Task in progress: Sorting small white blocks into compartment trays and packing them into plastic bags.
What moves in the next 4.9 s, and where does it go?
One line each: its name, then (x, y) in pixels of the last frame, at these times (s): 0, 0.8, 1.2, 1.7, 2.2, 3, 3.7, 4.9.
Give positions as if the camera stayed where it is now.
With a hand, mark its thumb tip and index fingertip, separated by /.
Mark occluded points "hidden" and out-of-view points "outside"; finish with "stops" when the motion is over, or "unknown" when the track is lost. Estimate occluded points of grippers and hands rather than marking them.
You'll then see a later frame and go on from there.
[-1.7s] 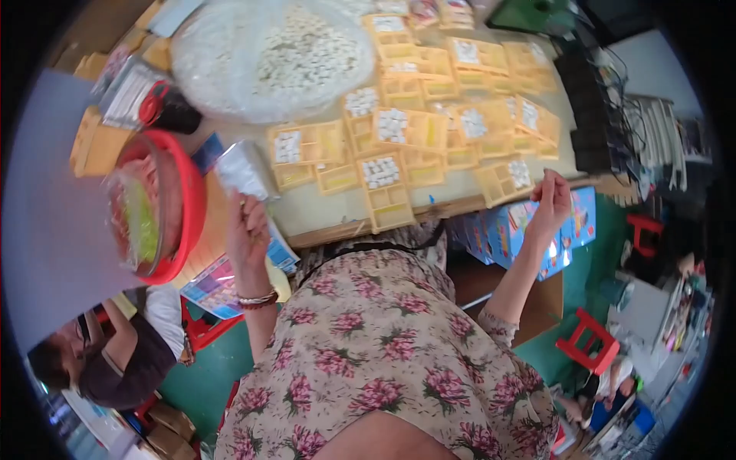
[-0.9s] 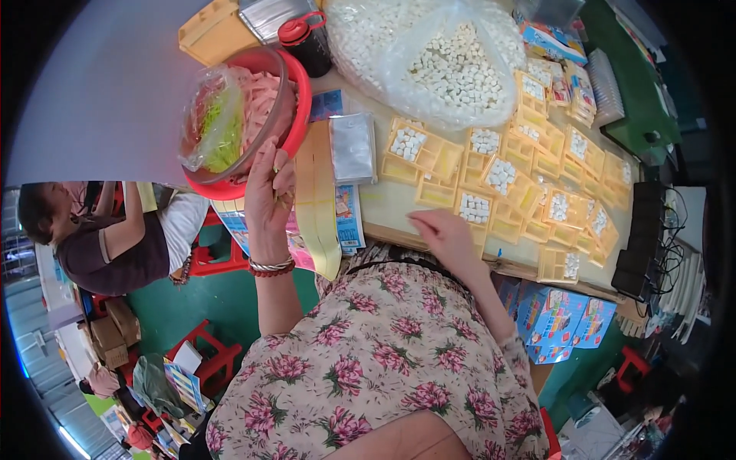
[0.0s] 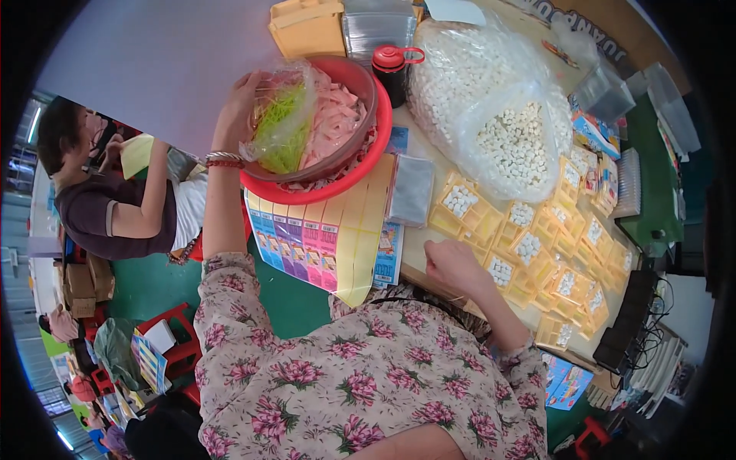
clear bag of green packets: (282, 121) (291, 115) (292, 110) (285, 120) (247, 99) (281, 76) (284, 109) (294, 101)
left hand: (261, 72)/(271, 76) (298, 147)/(288, 134) (287, 127)/(281, 101) (260, 117)/(250, 101) (210, 101)/(210, 89) (256, 96)/(256, 84) (257, 109)/(257, 96) (314, 133)/(314, 100)
right hand: (434, 262)/(436, 258) (280, 91)/(286, 88) (333, 187)/(342, 187) (357, 193)/(362, 192) (317, 145)/(316, 135) (287, 174)/(284, 163) (319, 141)/(316, 129) (345, 223)/(334, 207)

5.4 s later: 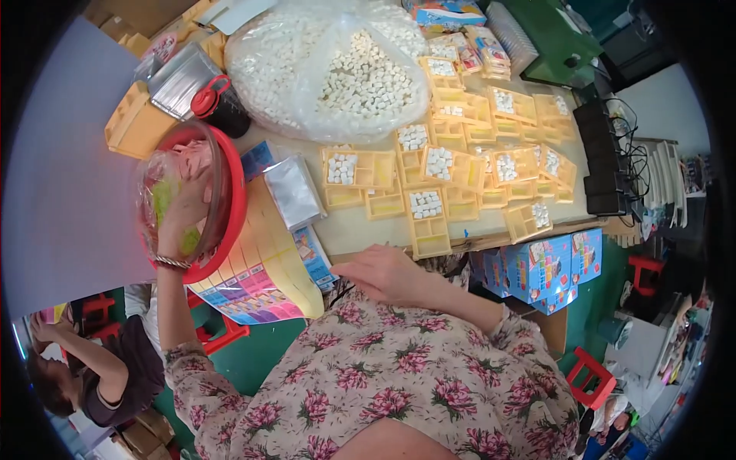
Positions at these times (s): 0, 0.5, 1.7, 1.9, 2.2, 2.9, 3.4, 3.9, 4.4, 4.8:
handful of pink packets: hidden hidden hidden hidden (177, 159) (169, 181) (198, 194) (319, 236) (336, 228) (351, 240)
small pink packet: hidden hidden hidden hidden hidden hidden hidden (349, 235) (381, 169) (378, 172)
left hand: (207, 197)/(208, 162) (202, 173)/(208, 160) (192, 168)/(185, 151) (181, 164)/(177, 153) (183, 153)/(175, 146) (149, 176)/(142, 172) (181, 181)/(180, 171) (306, 224)/(298, 215) (324, 212)/(316, 201) (348, 222)/(342, 208)
right hand: (355, 283)/(336, 269) (357, 289)/(335, 281) (369, 283)/(350, 276) (369, 279)/(350, 273) (372, 279)/(354, 271) (376, 276)/(363, 269) (357, 247)/(344, 230) (359, 230)/(356, 224) (379, 160)/(376, 156) (362, 216)/(359, 216)

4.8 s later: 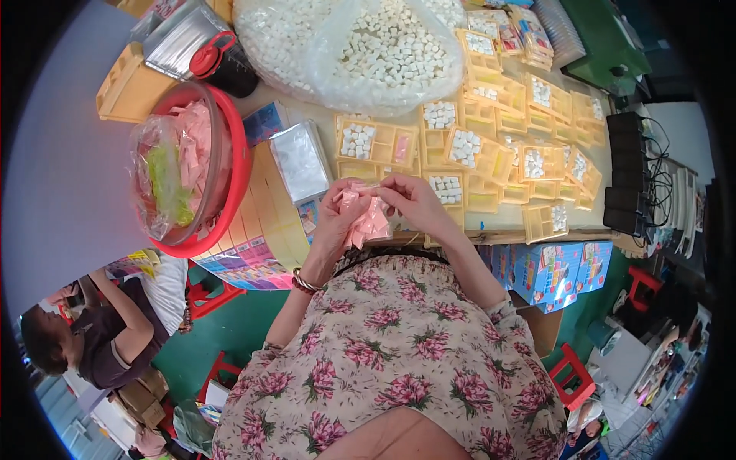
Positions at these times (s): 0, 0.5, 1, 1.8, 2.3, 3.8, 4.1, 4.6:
handful of pink packets: (365, 217) (357, 222) (365, 235) (378, 224) (387, 225) (403, 213) (414, 210) (410, 204)
small pink packet: (370, 191) (407, 187) stops
small pink packet: hidden hidden (373, 203) (362, 172) stops
small pink packet: hidden hidden hidden (398, 216) (446, 227) stops
left hand: (363, 198)/(358, 182) (360, 206)/(359, 193) (371, 219)/(375, 204) (385, 206)/(385, 186) (395, 210)/(398, 193) (410, 197)/(411, 177) (420, 192)/(421, 171) (417, 186)/(418, 167)
right hand: (379, 194)/(376, 192) (415, 185)/(423, 190) (381, 189)/(385, 186) (402, 219)/(401, 219) (457, 226)/(455, 228) (502, 207)/(500, 209) (490, 203)/(495, 200) (453, 228)/(459, 233)

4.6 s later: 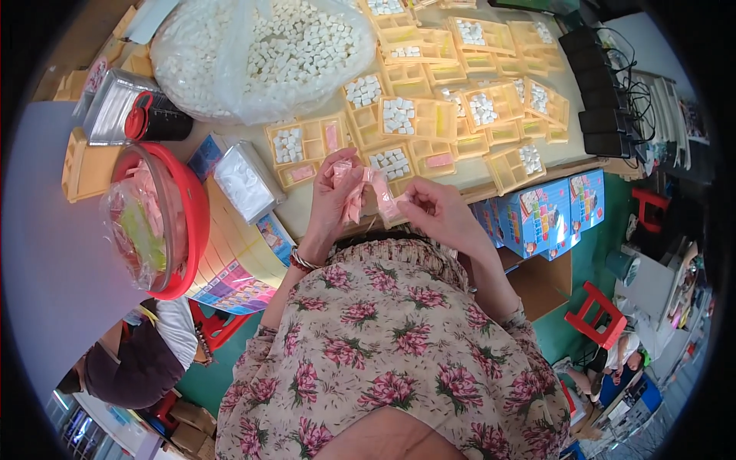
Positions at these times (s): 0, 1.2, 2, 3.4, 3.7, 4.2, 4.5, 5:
handful of pink packets: (355, 190) (318, 197) (322, 205) (331, 201) (338, 194) (359, 186) (364, 181) (361, 155)
yellow compartment tray with white blocks: (417, 118) (417, 118) (425, 114) (396, 132) (397, 131) (415, 123) stops
small pink packet: (388, 205) (445, 119) (450, 112) hidden hidden (429, 134) stops
small pink packet: hidden hidden hidden hidden hidden (375, 168) (386, 155) (420, 94)
left hand: (357, 170)/(355, 151) (316, 179)/(312, 160) (320, 188)/(316, 169) (329, 184)/(327, 165) (338, 171)/(335, 152) (370, 166)/(367, 148) (376, 159)/(374, 143) (362, 134)/(365, 121)
right hand: (404, 202)/(413, 205) (360, 206)/(357, 198) (368, 133)/(375, 129) (399, 155)/(393, 114) (401, 156)/(401, 123) (384, 171)/(383, 171) (398, 152)/(395, 153) (432, 89)/(439, 87)

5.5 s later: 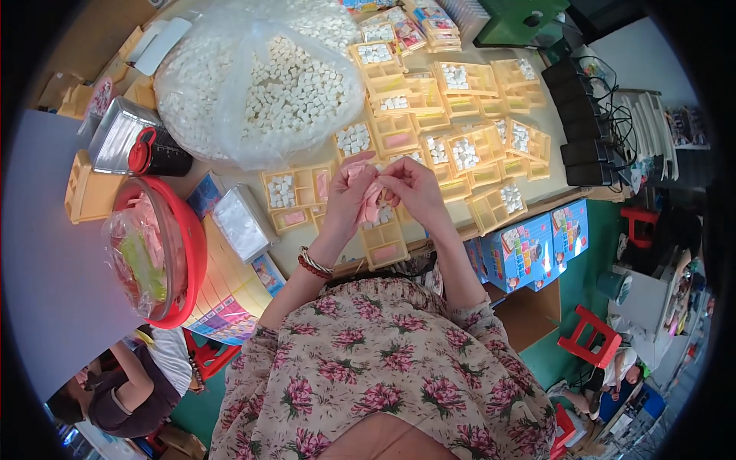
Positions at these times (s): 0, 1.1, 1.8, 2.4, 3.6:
handful of pink packets: (368, 195) (364, 173) (381, 177) (395, 177) (415, 159)
small pink packet: hidden (397, 135) (389, 83) stops
small pink packet: (378, 184) hidden (430, 117) stops
left hand: (367, 164)/(369, 152) (364, 147)/(367, 137) (380, 145)/(389, 131) (397, 157)/(382, 131) (427, 137)/(429, 149)
right hand: (383, 180)/(382, 172) (404, 121)/(406, 127) (389, 145)/(386, 145) (445, 97)/(450, 98) (444, 125)/(443, 130)

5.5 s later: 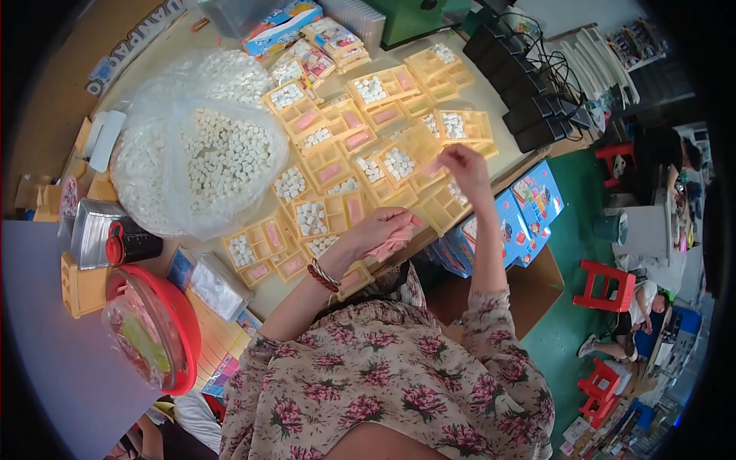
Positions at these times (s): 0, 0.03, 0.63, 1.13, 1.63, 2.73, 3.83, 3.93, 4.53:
handful of pink packets: (394, 237) (392, 238) (378, 222) (375, 230) (388, 236) (375, 217) (368, 201) (375, 202) (368, 198)
small pink packet: (432, 168) (436, 163) (427, 141) stops
left hand: (408, 212)/(417, 223) (410, 213)/(418, 224) (376, 187)/(382, 195) (382, 200)/(384, 204) (378, 195)/(383, 199) (370, 182)/(373, 185) (353, 169)/(364, 169) (360, 166)/(374, 168) (358, 162)/(367, 168)
right hand: (433, 162)/(433, 163) (440, 155)/(439, 155) (388, 208)/(387, 208) (421, 193)/(419, 192) (387, 224)/(386, 224) (408, 230)/(410, 235) (472, 170)/(467, 165) (478, 159)/(475, 155) (412, 216)/(411, 208)

